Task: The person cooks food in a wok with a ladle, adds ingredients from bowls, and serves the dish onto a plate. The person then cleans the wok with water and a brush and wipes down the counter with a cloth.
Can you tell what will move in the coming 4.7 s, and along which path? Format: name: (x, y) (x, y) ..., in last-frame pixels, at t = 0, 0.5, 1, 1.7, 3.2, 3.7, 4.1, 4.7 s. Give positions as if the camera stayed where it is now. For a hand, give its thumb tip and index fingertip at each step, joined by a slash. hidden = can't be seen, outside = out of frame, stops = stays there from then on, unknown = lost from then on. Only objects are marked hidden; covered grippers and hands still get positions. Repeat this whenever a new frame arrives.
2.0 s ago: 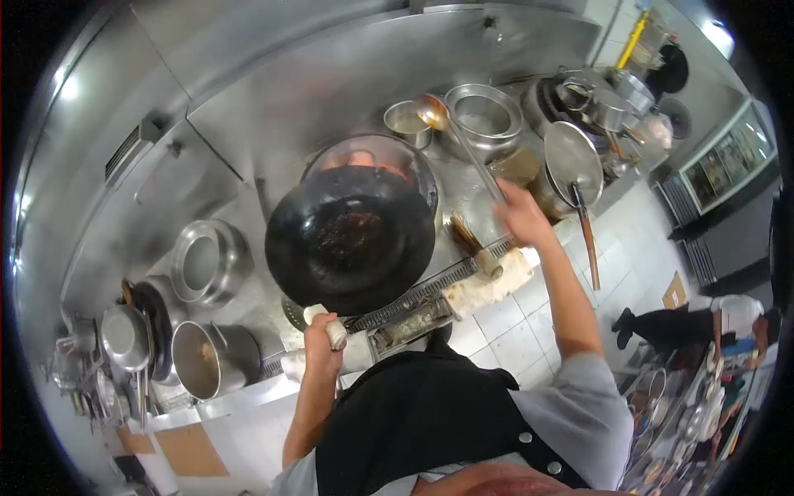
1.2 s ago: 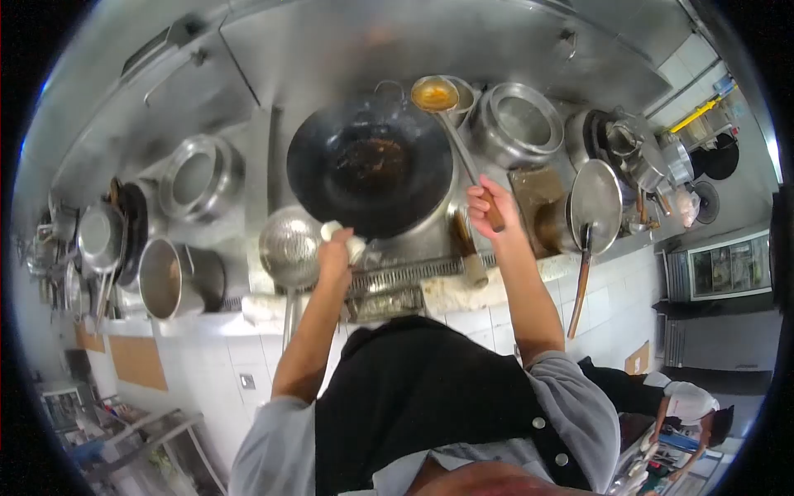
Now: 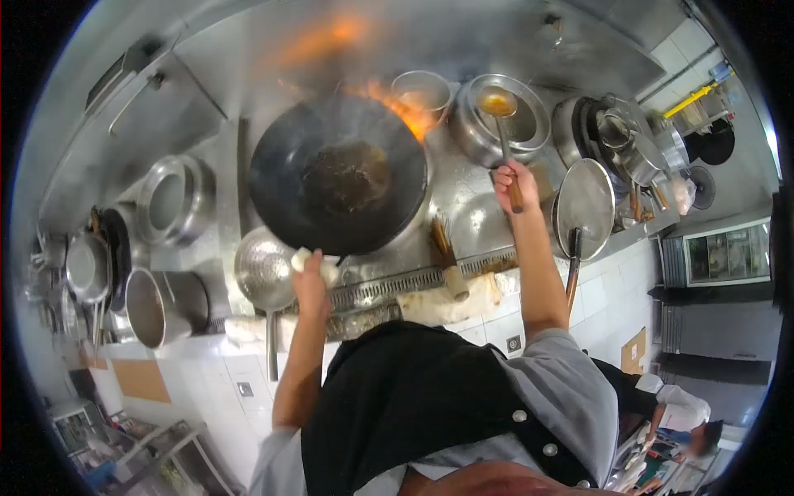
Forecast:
steel ladle with wooden handle: (504, 139) (443, 204) (514, 136) (496, 169) (322, 228) (316, 223) (310, 229) (299, 228)
small white cloth: (315, 265) (298, 315) (292, 346) (367, 302) (297, 285) (290, 279) (275, 286) (286, 288)
bamboo wok brush: (448, 260) (448, 260) (448, 260) (448, 260) (413, 179) (345, 183) (317, 177) (360, 155)
left hand: (318, 254)/(318, 253) (311, 316)/(302, 301) (306, 347)/(294, 336) (370, 324)/(362, 298) (301, 280)/(311, 273) (298, 275)/(304, 268) (271, 274)/(290, 268) (297, 287)/(294, 275)
right hand: (510, 159)/(509, 164) (467, 249)/(461, 245) (504, 146)/(505, 153) (508, 197)/(509, 206) (414, 207)/(419, 180) (359, 189)/(356, 178) (339, 184)/(334, 176) (365, 176)/(368, 159)

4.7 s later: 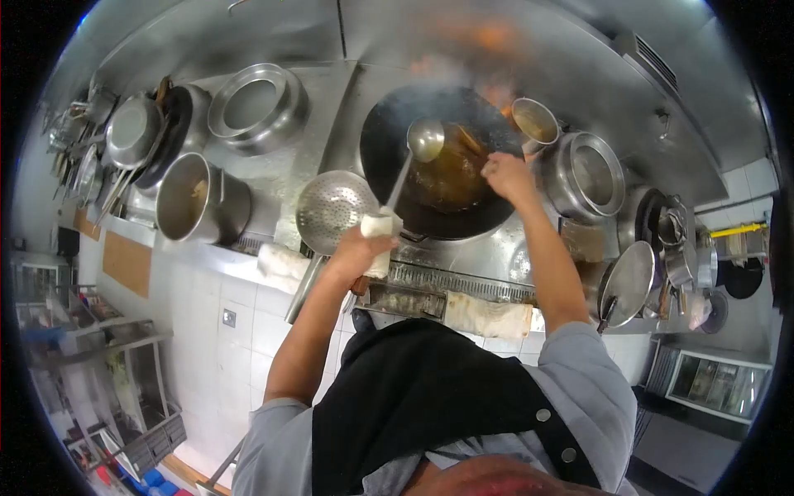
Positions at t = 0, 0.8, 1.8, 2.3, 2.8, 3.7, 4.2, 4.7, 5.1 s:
steel ladle with wooden handle: (398, 188) (368, 188) (325, 247) stops
small white cloth: (380, 238) (337, 269) (382, 257) (386, 225) (381, 230) (385, 219) (377, 214) (383, 220) (387, 218)
bamboo wok brush: (478, 151) (497, 169) (446, 204) (417, 188) (438, 193) (422, 127) (460, 118) (480, 195) (389, 148)
left hand: (395, 241)/(392, 229) (333, 273)/(334, 262) (377, 238)/(383, 243) (400, 224)/(396, 220) (391, 208)/(385, 215) (394, 217)/(390, 211) (384, 209)/(383, 207) (393, 214)/(383, 207) (397, 208)/(394, 209)
right hand: (481, 172)/(486, 159) (512, 186)/(516, 179) (459, 216)/(463, 206) (435, 213)/(437, 208) (465, 227)/(466, 221) (428, 147)/(431, 144) (474, 141)/(477, 133) (513, 208)/(510, 198) (405, 174)/(407, 170)

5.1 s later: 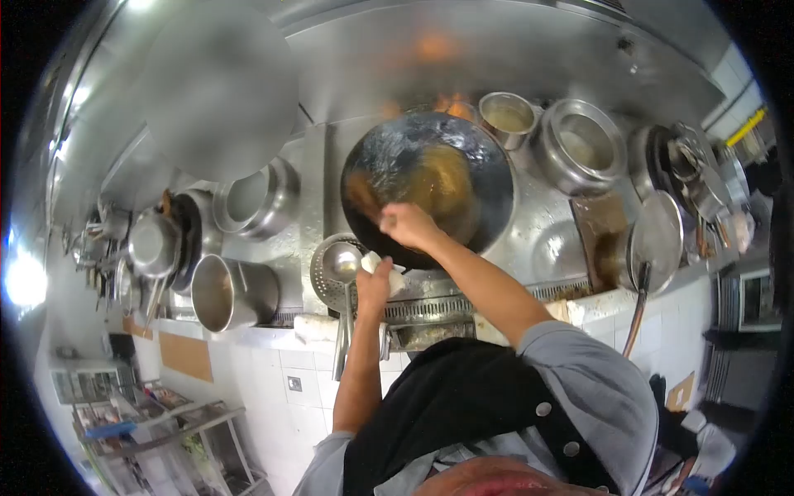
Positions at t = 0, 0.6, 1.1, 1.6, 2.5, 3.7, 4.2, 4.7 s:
black wok: (428, 190) (424, 198) (402, 205) (413, 201) (415, 214) (429, 189) stops
steel ladle with wooden handle: (346, 304) (346, 304) (346, 304) (346, 304) (346, 304) (364, 263) (253, 205) (261, 205)
small white cloth: (382, 270) (387, 274) (326, 269) (347, 258) (344, 289) (306, 411) (330, 437) hidden
bamboo wok brush: (368, 202) (502, 229) (545, 346) (568, 302) (553, 245) hidden hidden (539, 283)
left hand: (387, 259)/(387, 260) (391, 266)/(394, 266) (335, 267)/(335, 262) (363, 258)/(351, 248) (359, 283)/(352, 276) (315, 417)/(311, 405) (338, 435)/(331, 434) (345, 452)/(338, 451)
right hand: (387, 223)/(390, 218) (506, 268)/(517, 253) (544, 371)/(550, 364) (572, 333)/(584, 319) (564, 274)/(567, 258) (390, 343)/(388, 331) (253, 238)/(257, 235) (243, 232)/(238, 237)

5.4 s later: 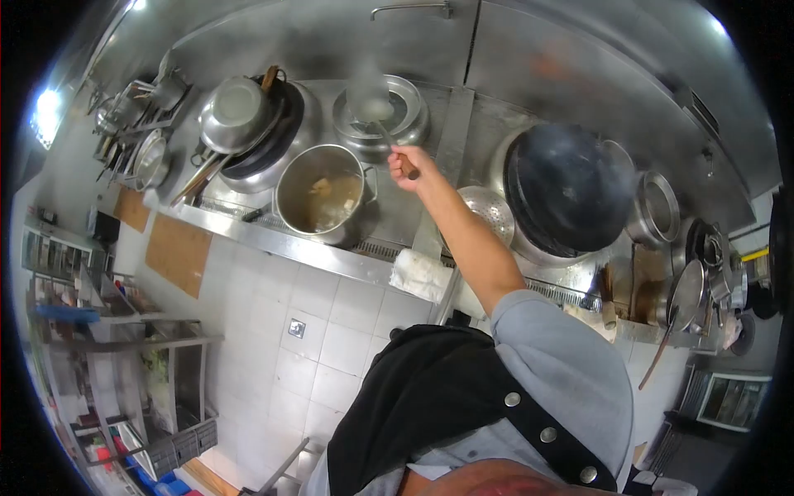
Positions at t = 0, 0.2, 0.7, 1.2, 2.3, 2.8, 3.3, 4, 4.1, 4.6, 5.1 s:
steel ladle with wooden handle: (388, 136) (425, 132) (599, 214) (664, 232) (646, 240) (624, 289) (607, 289) stops
small white cloth: hidden hidden (366, 352) hidden (562, 252) (382, 324) hidden hidden hidden hidden (374, 392)
left hand: (365, 399)/(357, 401) (355, 397)/(349, 399) (374, 347)/(368, 349) (406, 378)/(400, 381) (571, 241)/(558, 248) (397, 321)/(385, 313) (373, 390)/(366, 387) (379, 396)/(372, 393) (380, 393)/(373, 391) (386, 393)/(379, 392) (388, 394)/(381, 394)
right hand: (390, 147)/(396, 153) (435, 142)/(439, 152) (599, 243)/(604, 244) (655, 262)/(661, 250) (659, 275)/(658, 277) (612, 328)/(627, 311) (535, 345)/(535, 343) (544, 327)/(537, 324) (547, 328)/(541, 324) (541, 328)/(539, 323) (555, 325)/(547, 317)

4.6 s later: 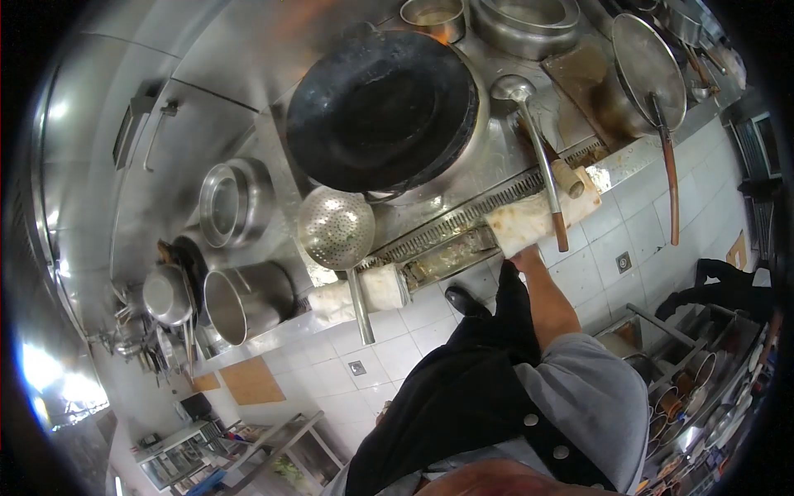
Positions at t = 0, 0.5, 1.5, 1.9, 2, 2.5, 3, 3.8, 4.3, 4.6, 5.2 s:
small white cloth: hidden (389, 407) (392, 406) (391, 406) (391, 404) (395, 404) (410, 399) (410, 388) (421, 325) (394, 207) (405, 259)
left hand: (398, 404)/(394, 404) (401, 404)/(398, 405) (402, 403)/(400, 405) (401, 402)/(400, 404) (401, 402)/(400, 404) (405, 402)/(403, 404) (415, 397)/(415, 400) (419, 385)/(418, 389) (438, 330)/(423, 310) (396, 220)/(381, 197) (418, 288)/(405, 250)
right hand: (517, 236)/(513, 230) (524, 227)/(512, 222) (521, 229)/(509, 223) (524, 232)/(513, 227) (526, 235)/(516, 227) (521, 235)/(514, 228) (523, 231)/(514, 225) (525, 226)/(513, 223) (511, 248)/(509, 255) (533, 330)/(539, 329) (468, 424)/(471, 419)

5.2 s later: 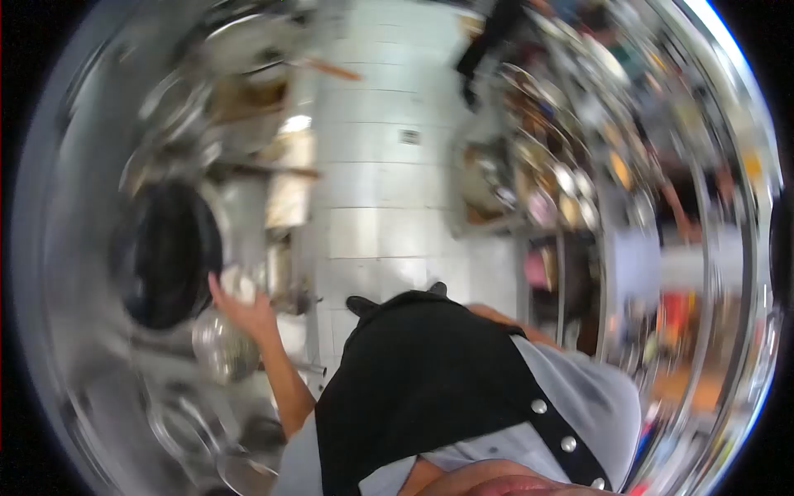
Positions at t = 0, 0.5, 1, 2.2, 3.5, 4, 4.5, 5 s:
small white cloth: (239, 286) (431, 312) (546, 318) (715, 252) stops
grey-brown rag: hidden (634, 306) (634, 306) (634, 306) (634, 306) (634, 306) (630, 306) (623, 240)
left hand: (255, 284)/(219, 274) (451, 331)/(442, 315) (561, 326)/(559, 311) (720, 254)/(722, 241) (657, 422)/(664, 416) (573, 292)/(564, 276) (512, 271)/(498, 267) (539, 288)/(528, 287)
right hand: (461, 320)/(462, 316) (495, 366)/(490, 362) (519, 387)/(515, 383) (713, 331)/(711, 337) (710, 326)/(707, 328) (715, 339)/(713, 339) (633, 295)/(635, 298) (624, 253)/(623, 243)

